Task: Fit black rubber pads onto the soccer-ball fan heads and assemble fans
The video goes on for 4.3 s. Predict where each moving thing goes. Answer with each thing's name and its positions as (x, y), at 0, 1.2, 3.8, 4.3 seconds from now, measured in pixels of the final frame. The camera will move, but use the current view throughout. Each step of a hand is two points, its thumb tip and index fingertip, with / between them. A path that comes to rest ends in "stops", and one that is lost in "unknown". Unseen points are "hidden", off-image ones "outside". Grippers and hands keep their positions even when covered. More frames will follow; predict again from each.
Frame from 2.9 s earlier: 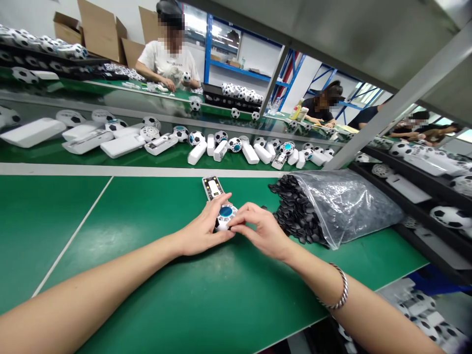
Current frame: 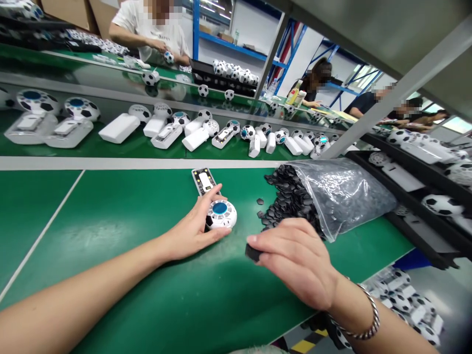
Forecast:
soccer-ball handheld fan: (215, 204) (217, 205) (215, 191) (223, 196)
left hand: (227, 228)/(222, 186) (226, 230)/(226, 191) (224, 212)/(216, 182) (219, 210)/(224, 187)

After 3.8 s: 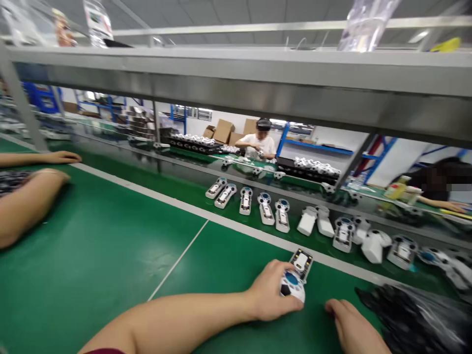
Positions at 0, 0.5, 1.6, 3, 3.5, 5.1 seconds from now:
soccer-ball handheld fan: (295, 279) (305, 291) (311, 292) (307, 293) (301, 289) (289, 280)
left hand: (305, 314)/(297, 270) (300, 306)/(305, 280) (307, 314)/(314, 289) (303, 316)/(308, 287) (299, 308)/(302, 278) unknown

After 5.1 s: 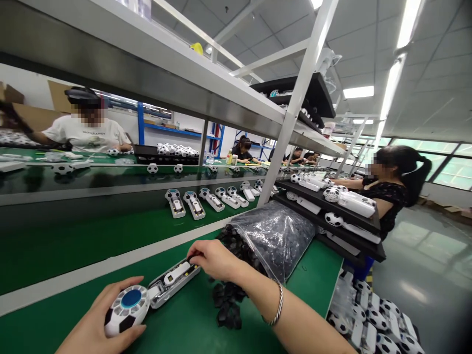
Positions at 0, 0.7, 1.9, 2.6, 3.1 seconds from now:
soccer-ball handheld fan: (147, 298) (143, 305) (147, 312) (144, 322) (149, 310)
right hand: (194, 258)/(190, 259) (159, 313)/(159, 313) (145, 319)/(145, 294) (137, 333)/(143, 295) (134, 329)/(145, 292)

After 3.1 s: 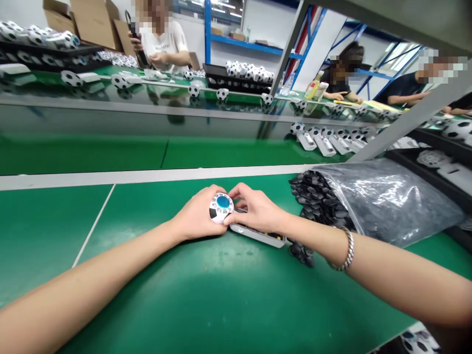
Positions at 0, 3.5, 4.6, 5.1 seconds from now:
soccer-ball handheld fan: (232, 216) (159, 142) hidden (162, 132)
cloth-wrapped hammer with blue handle: hidden (244, 135) (185, 158) (315, 142)
left hand: (225, 224)/(227, 199) (124, 133)/(134, 137) unknown
right hand: (225, 225)/(229, 203) (279, 213)/(278, 156) (244, 203)/(226, 171) (301, 212)/(312, 172)

